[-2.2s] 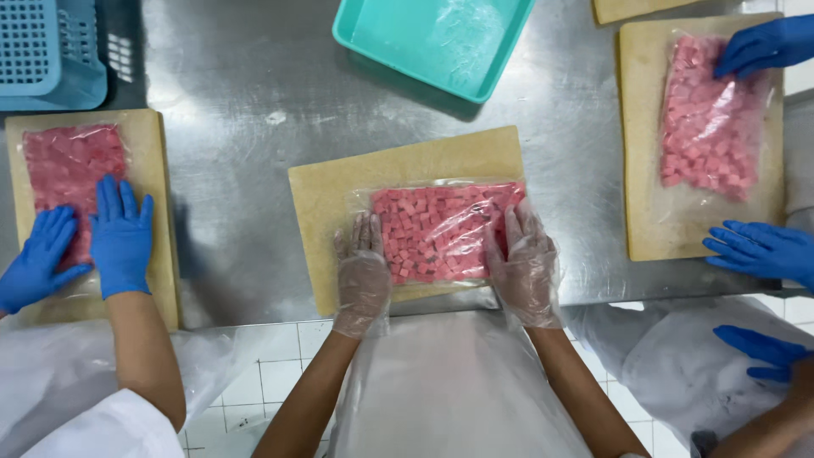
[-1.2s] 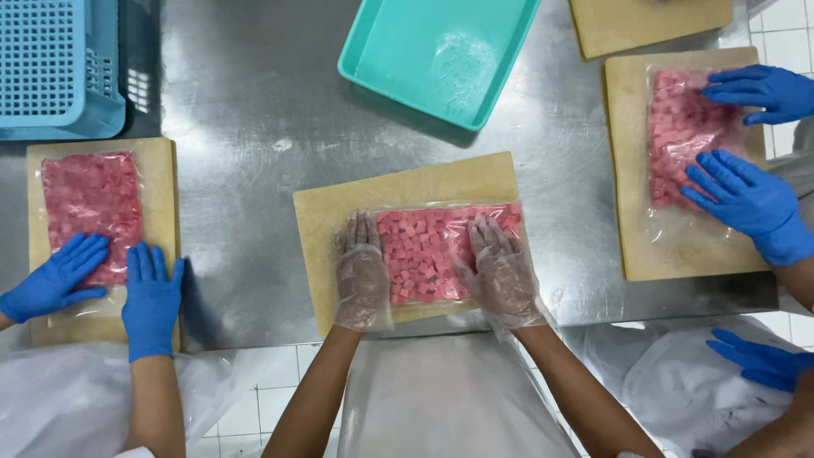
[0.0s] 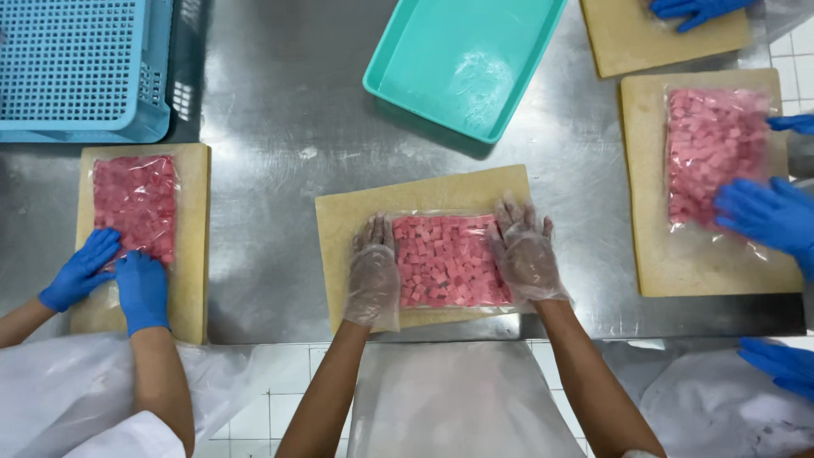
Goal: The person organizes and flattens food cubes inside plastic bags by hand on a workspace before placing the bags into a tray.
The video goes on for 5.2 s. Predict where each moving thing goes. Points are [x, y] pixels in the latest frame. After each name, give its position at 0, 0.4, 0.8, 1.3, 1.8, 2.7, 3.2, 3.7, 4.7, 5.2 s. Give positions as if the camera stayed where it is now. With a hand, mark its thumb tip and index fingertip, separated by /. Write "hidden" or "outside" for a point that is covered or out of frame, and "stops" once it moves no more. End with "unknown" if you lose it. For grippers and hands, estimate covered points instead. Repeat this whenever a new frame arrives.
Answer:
left hand: [388, 266]/[387, 223] [397, 293]/[392, 252] [400, 287]/[392, 246] [393, 293]/[393, 247] [386, 263]/[389, 224] [386, 274]/[388, 228] [392, 286]/[393, 245] [392, 272]/[389, 229] [397, 269]/[391, 225] [387, 286]/[361, 279]
right hand: [487, 237]/[495, 209] [505, 259]/[515, 230] [501, 279]/[502, 250] [523, 284]/[537, 278] [516, 283]/[532, 276] [517, 239]/[522, 242] [472, 237]/[481, 217] [483, 258]/[505, 223] [487, 234]/[502, 207] [420, 222]/[426, 211]

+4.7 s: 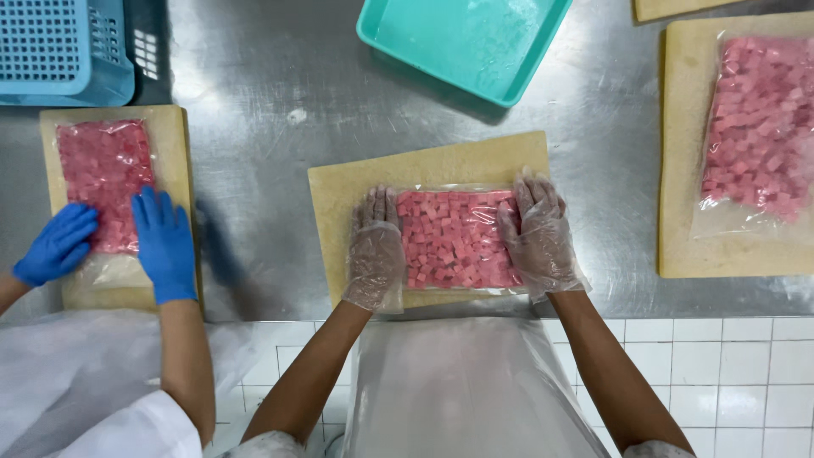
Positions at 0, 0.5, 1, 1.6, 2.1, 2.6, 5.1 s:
clear plastic bag of pink food cubes: [464, 238] [463, 238] [464, 237] [454, 250] [473, 235] [472, 238] [412, 259]
left hand: [398, 241]/[391, 193] [388, 260]/[360, 251] [373, 267]/[359, 277] [385, 283]/[387, 290] [423, 278]/[414, 283] [415, 286]/[419, 291] [357, 279]/[332, 217]
right hand: [498, 209]/[516, 177] [423, 195]/[430, 181] [379, 188]/[385, 182] [353, 202]/[375, 180] [404, 185]/[406, 184] [399, 189]/[402, 188] unknown

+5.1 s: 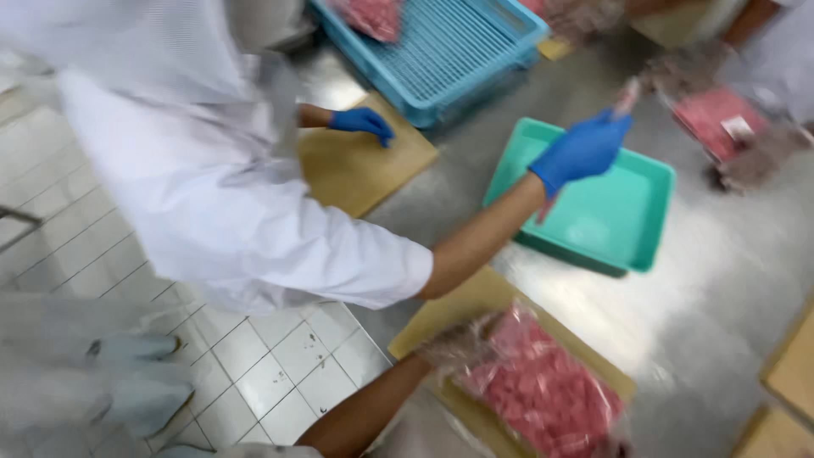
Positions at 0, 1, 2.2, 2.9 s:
clear plastic bag of pink food cubes: [544, 385] [626, 355] [619, 204] [633, 187]
left hand: [503, 358]/[510, 310] [585, 333]/[574, 305] [586, 184]/[569, 179] [573, 190]/[568, 164]

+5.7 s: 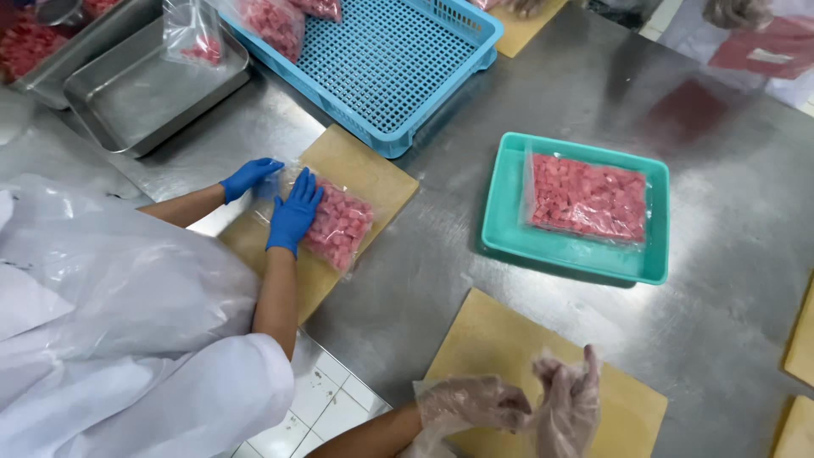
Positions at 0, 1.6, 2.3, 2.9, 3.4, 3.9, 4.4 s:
clear plastic bag of pink food cubes: [270, 24] [263, 26] outside outside outside outside hidden
left hand: [529, 420]/[519, 426] outside/[211, 18] outside outside outside outside outside
right hand: [564, 372]/[587, 354] [299, 211]/[307, 192] unknown

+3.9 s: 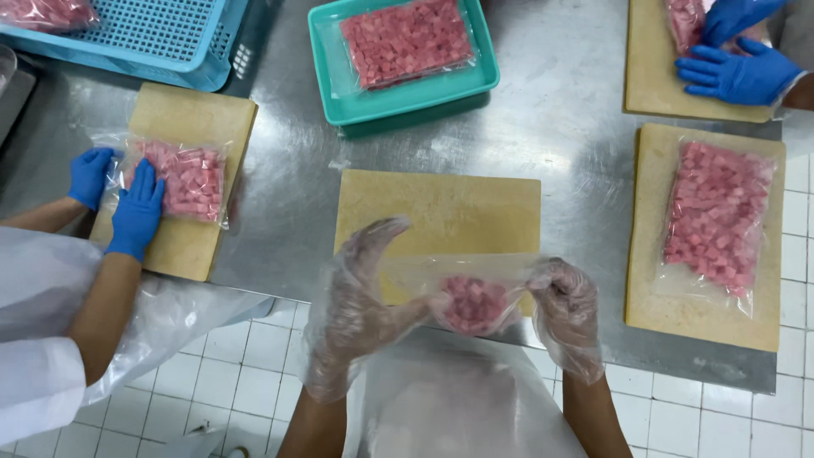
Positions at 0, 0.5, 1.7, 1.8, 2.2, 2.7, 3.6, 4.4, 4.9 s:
clear plastic bag of pink food cubes: [473, 302] hidden [450, 254] [454, 266] [435, 240] [440, 231] [440, 219] [447, 229] [447, 232]
left hand: [450, 301]/[413, 232] [527, 318]/[509, 289] [375, 232]/[383, 240] [383, 231]/[387, 231] [385, 214]/[391, 216] [390, 225]/[393, 221] [395, 205]/[400, 209] stops
right hand: [523, 274]/[526, 283] [597, 253]/[571, 238] [538, 239]/[533, 245] [519, 244]/[511, 260] [467, 228]/[499, 201] [418, 230]/[459, 195] [363, 253]/[406, 207] [389, 257]/[427, 218] [407, 245]/[450, 214]

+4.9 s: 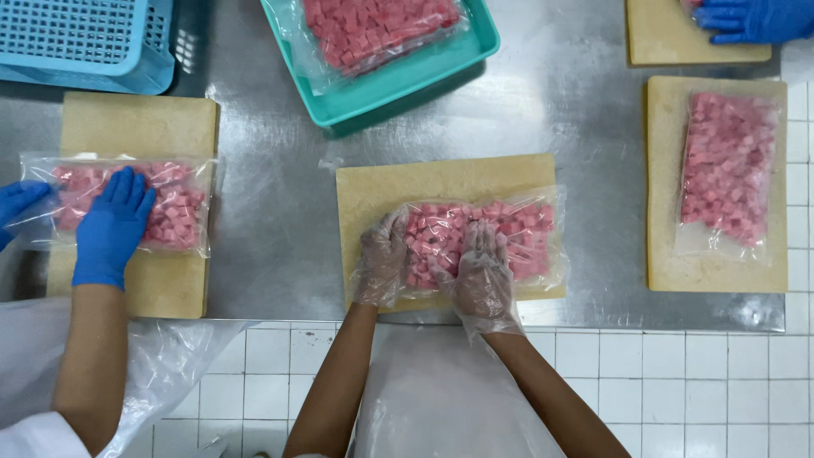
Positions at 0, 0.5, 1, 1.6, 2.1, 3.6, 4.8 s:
right hand: [430, 256]/[472, 217] [420, 273]/[467, 220] [428, 306]/[463, 243] [436, 284]/[486, 232] [455, 284]/[498, 242] [427, 282]/[450, 239] [462, 269]/[488, 228]

